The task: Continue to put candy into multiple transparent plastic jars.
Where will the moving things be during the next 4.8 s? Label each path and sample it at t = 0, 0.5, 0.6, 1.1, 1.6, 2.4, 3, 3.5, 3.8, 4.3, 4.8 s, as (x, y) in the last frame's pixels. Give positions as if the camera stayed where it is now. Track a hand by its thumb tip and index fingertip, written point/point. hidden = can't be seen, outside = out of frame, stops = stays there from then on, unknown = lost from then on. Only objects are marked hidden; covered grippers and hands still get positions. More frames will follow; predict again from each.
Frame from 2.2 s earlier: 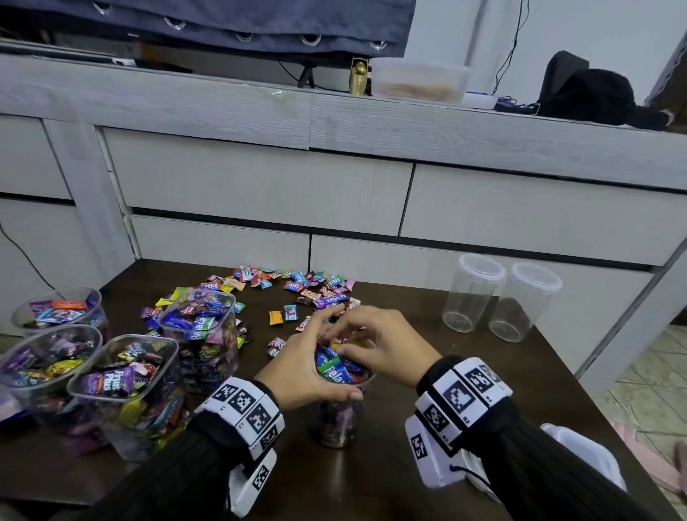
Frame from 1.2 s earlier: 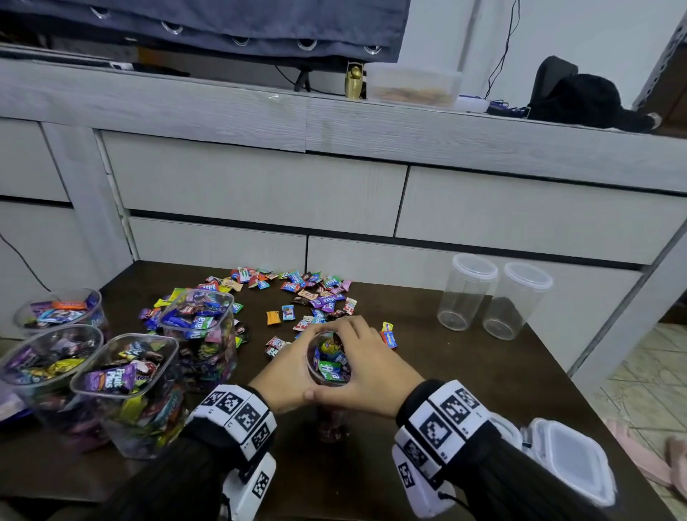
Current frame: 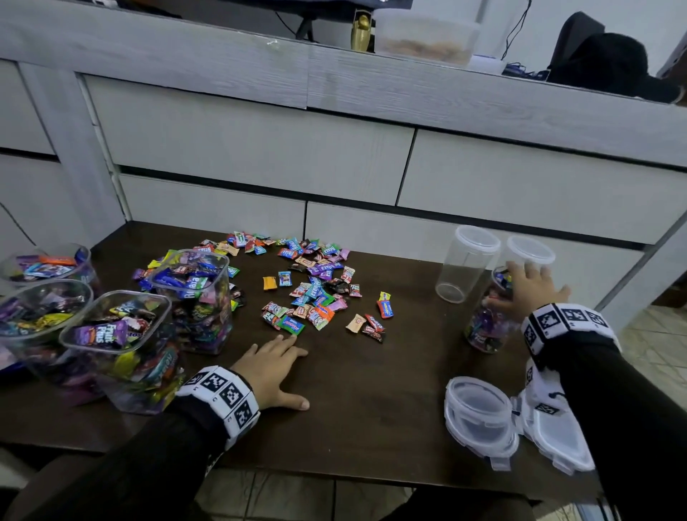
round clear jar full of candy: (495, 315) (508, 302) stops
square clear container of candy: (195, 301) (195, 301) (190, 301) (257, 307) (364, 333) (462, 318) (468, 299) stops
tall round clear plastic jar: (465, 266) (465, 266) (465, 266) (465, 266) (465, 266) (465, 266) (465, 266) (456, 260) (456, 265) (435, 211) (346, 326)
round clear snap lid: (477, 238) (477, 238) (477, 238) (477, 238) (477, 238) (477, 238) (477, 238) (458, 230) (457, 240) (449, 180) (353, 290)
left hand: (308, 404)/(306, 348) (304, 402)/(283, 350) unknown
right hand: (483, 303)/(509, 264) (190, 296)/(213, 230) (177, 311)/(196, 243) (269, 320)/(261, 253) (373, 343)/(358, 278) (444, 280)/(470, 244) (454, 247)/(483, 234) (460, 247)/(472, 228) (449, 258)/(472, 237) (443, 203)/(455, 168) (361, 324)/(351, 268)

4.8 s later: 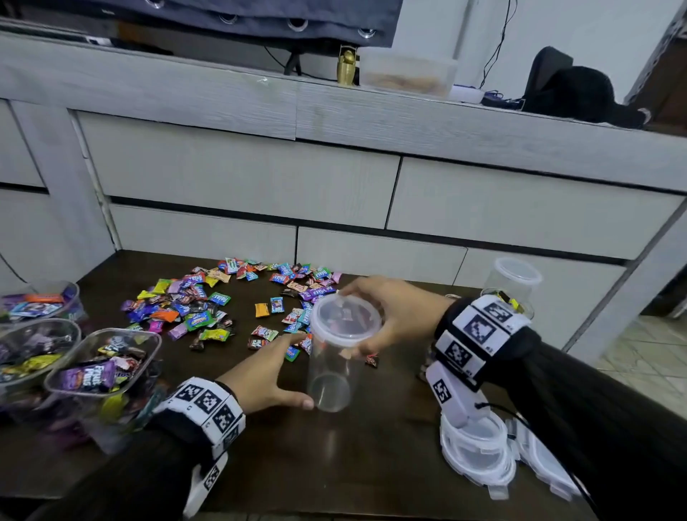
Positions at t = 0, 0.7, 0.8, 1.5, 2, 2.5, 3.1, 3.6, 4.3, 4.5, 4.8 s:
tall round clear plastic jar: (338, 357) (330, 374) (329, 375) (330, 372) (331, 371) (330, 368) (330, 368) (336, 363) (342, 375) stops
round clear snap lid: (345, 319) (335, 339) (335, 339) (335, 339) (336, 337) (333, 333) (335, 335) (341, 330) (347, 340) stops
left hand: (317, 403)/(305, 334) (335, 398)/(337, 337) (337, 398)/(338, 336) (344, 401)/(337, 337) (345, 399)/(335, 335) (356, 390)/(325, 321) (347, 384)/(330, 317) (362, 375)/(326, 316) (359, 392)/(335, 328) (367, 391)/(341, 329) (370, 391)/(354, 336)
right hand: (353, 354)/(342, 297) (348, 292)/(355, 322) (347, 296)/(356, 324) (358, 298)/(362, 322) (349, 299)/(353, 324) (323, 321)/(354, 301) (345, 302)/(349, 301) (356, 303)/(363, 309) (363, 293)/(368, 324) (362, 298)/(378, 325) (362, 301)/(373, 335)

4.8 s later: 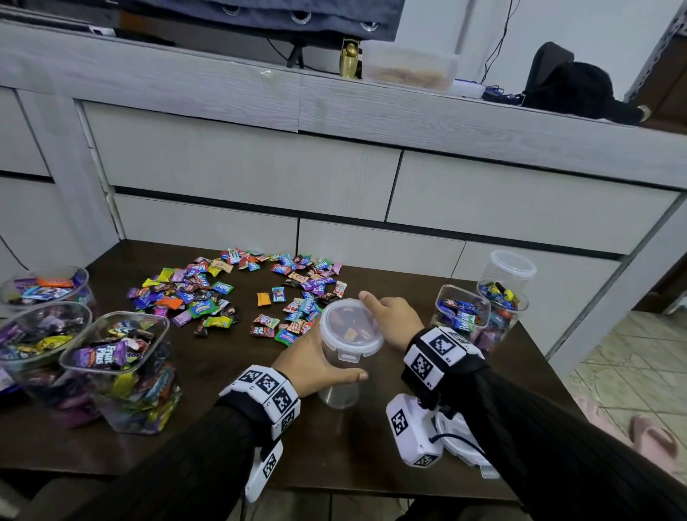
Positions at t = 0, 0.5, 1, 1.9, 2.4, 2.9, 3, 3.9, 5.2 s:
tall round clear plastic jar: (345, 358) (344, 358) (340, 366) (333, 383) (324, 392) stops
round clear snap lid: (352, 327) (351, 326) (346, 308) (463, 423) (465, 402) (465, 402) (465, 402) hidden hidden
left hand: (368, 375)/(354, 323) (368, 376)/(355, 322) (365, 383)/(349, 326) (343, 414)/(337, 350) (291, 446)/(315, 348) (251, 311)/(201, 303) (238, 303)/(181, 298) (265, 295)/(235, 285) (277, 316)/(274, 303)
right hand: (361, 290)/(372, 323) (334, 299)/(352, 281) (324, 312)/(330, 281) (436, 416)/(434, 378) (416, 401)/(417, 361) (338, 339)/(370, 310) (332, 332)/(365, 305) (287, 328)/(310, 286) (315, 317)/(308, 297)

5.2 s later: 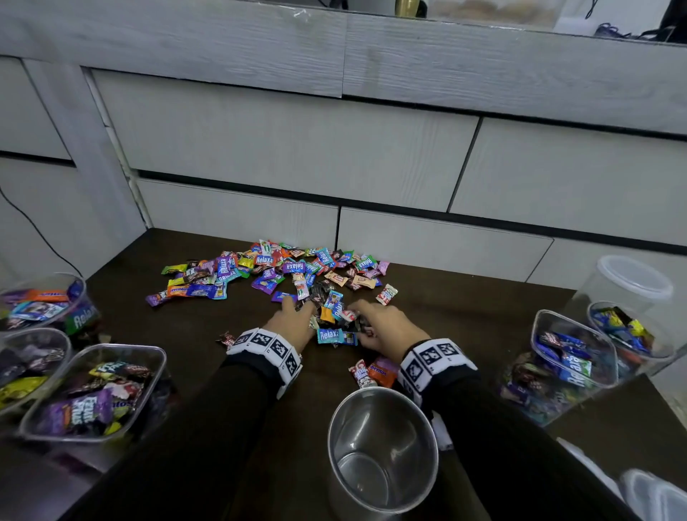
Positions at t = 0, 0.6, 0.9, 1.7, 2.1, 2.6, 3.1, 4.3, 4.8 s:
tall round clear plastic jar: (380, 460) (380, 460) (380, 460) (380, 460) (380, 460) (380, 460) (380, 460) (376, 472) (367, 455)
handful of wrapped candies: (311, 317) (307, 287) (327, 330) (392, 355) (403, 378) (401, 391) (410, 408) outside hidden
handful of wrapped candies: (357, 322) (408, 315) (410, 332) (430, 331) (435, 341) (428, 339) (438, 325) (458, 293) (375, 365)
left hand: (311, 327)/(309, 310) (310, 283)/(304, 276) (335, 327)/(322, 323) (440, 347)/(412, 355) (463, 379)/(432, 378) (428, 392)/(411, 386) (424, 410)/(426, 401) (449, 499)/(429, 386) (393, 519)/(381, 349)
right hand: (358, 334)/(349, 307) (394, 324)/(395, 314) (396, 343)/(396, 331) (410, 350)/(415, 338) (408, 361)/(420, 356) (414, 359)/(415, 343) (423, 341)/(427, 329) (435, 305)/(450, 299) (356, 395)/(361, 386)

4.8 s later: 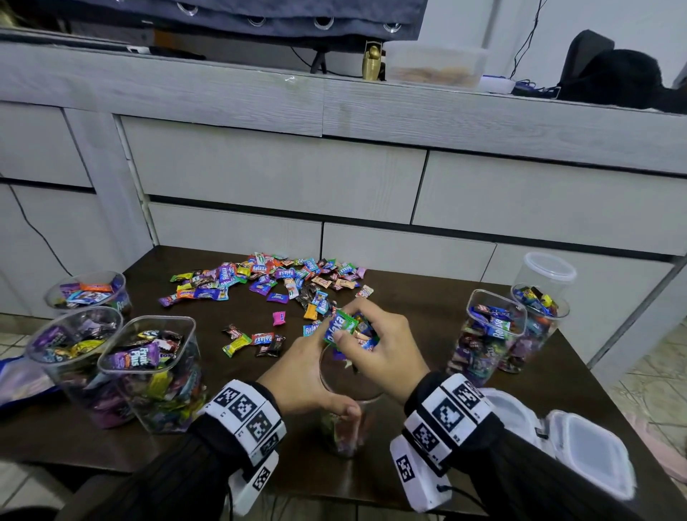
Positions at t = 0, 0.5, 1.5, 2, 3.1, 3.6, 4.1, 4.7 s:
handful of wrapped candies: (352, 331) (348, 365) (352, 403) stops
handful of wrapped candies: hidden hidden hidden hidden (313, 328) (319, 329) (316, 336) (322, 279)
handful of wrapped candies: hidden hidden hidden hidden (366, 335) (341, 342) (342, 332) (390, 298)
left hand: (362, 411)/(355, 315) (366, 409)/(366, 318) (296, 327)/(241, 317) (326, 324)/(299, 285) (323, 332)/(319, 321) (324, 333)/(322, 314) (325, 338)/(317, 329) (338, 274)/(330, 274)
right hand: (336, 333)/(339, 329) (343, 365)/(332, 361) (363, 350)/(382, 325) (326, 338)/(344, 289) (365, 338)/(360, 331) (330, 357)/(329, 334) (338, 356)/(340, 340) (379, 310)/(381, 300)

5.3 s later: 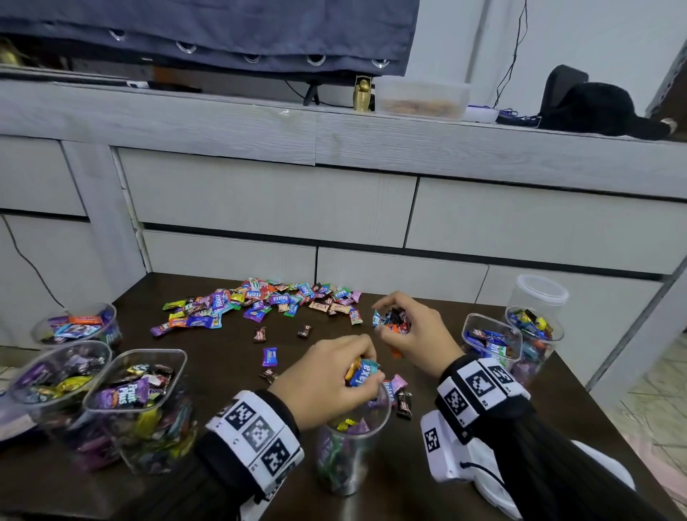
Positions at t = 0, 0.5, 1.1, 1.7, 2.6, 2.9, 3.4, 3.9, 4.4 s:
tall round clear plastic jar: (349, 435) (349, 435) (349, 435) (349, 435) (349, 417) (348, 417) (356, 417) stops
handful of wrapped candies: (362, 372) (371, 389) (366, 386) hidden hidden hidden hidden hidden hidden
handful of wrapped candies: (393, 319) (397, 316) (398, 312) (396, 317) (351, 378) (350, 409) stops
left hand: (382, 374)/(368, 370) (388, 391)/(381, 378) (382, 392)/(389, 382) (374, 390)/(390, 382) (357, 434)/(351, 347) (353, 432)/(348, 349) (321, 354)/(310, 330) (313, 368)/(285, 346) (254, 292)/(212, 288)
right hand: (375, 326)/(375, 312) (378, 321)/(377, 307) (378, 316)/(380, 303) (378, 321)/(377, 307) (332, 376)/(333, 377) (337, 366)/(334, 363) (388, 368)/(399, 342) (354, 384)/(365, 354) (341, 312)/(365, 292)

